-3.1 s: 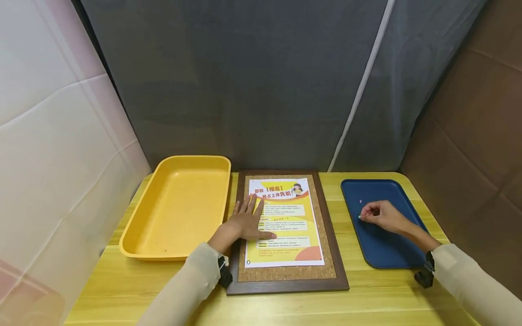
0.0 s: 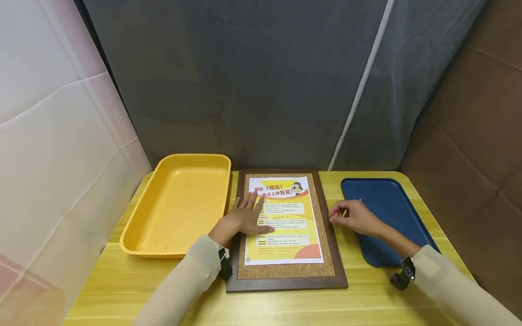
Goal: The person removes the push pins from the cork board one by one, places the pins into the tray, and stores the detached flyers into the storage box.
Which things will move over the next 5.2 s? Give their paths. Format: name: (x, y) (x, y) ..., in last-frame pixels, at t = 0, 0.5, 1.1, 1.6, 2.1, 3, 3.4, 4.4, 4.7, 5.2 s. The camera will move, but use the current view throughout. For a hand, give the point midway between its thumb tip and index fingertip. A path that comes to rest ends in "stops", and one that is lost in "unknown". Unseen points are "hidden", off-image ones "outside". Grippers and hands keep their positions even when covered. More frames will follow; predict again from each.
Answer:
right hand: (319, 218) (298, 229) (274, 243) (258, 251) (246, 257) (242, 258) (242, 257) (242, 259) stops

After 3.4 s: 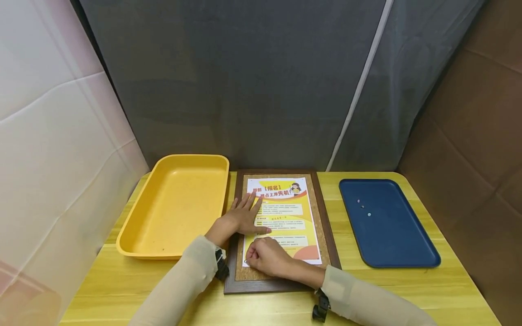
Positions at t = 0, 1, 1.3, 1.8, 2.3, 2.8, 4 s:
black push pin: hidden hidden (246, 262) (247, 263) (254, 258) (266, 247) (304, 227)
right hand: (239, 258) (240, 260) (239, 262) (240, 263) (247, 258) (258, 248) (296, 228)

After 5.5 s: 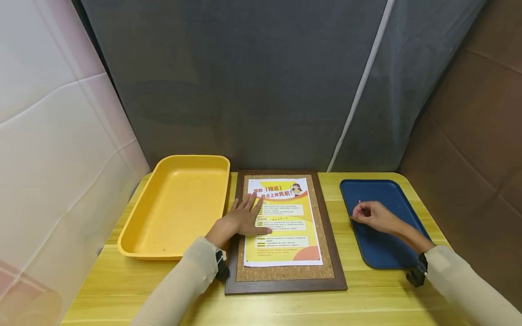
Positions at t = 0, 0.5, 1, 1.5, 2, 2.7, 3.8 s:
black push pin: (351, 218) (358, 219) (362, 222) stops
left hand: (256, 212) (256, 212) (256, 213) (256, 213) (256, 212) (254, 207) (250, 201)
right hand: (341, 218) (347, 219) (351, 221) (352, 222) (350, 217) (330, 202) (299, 199)

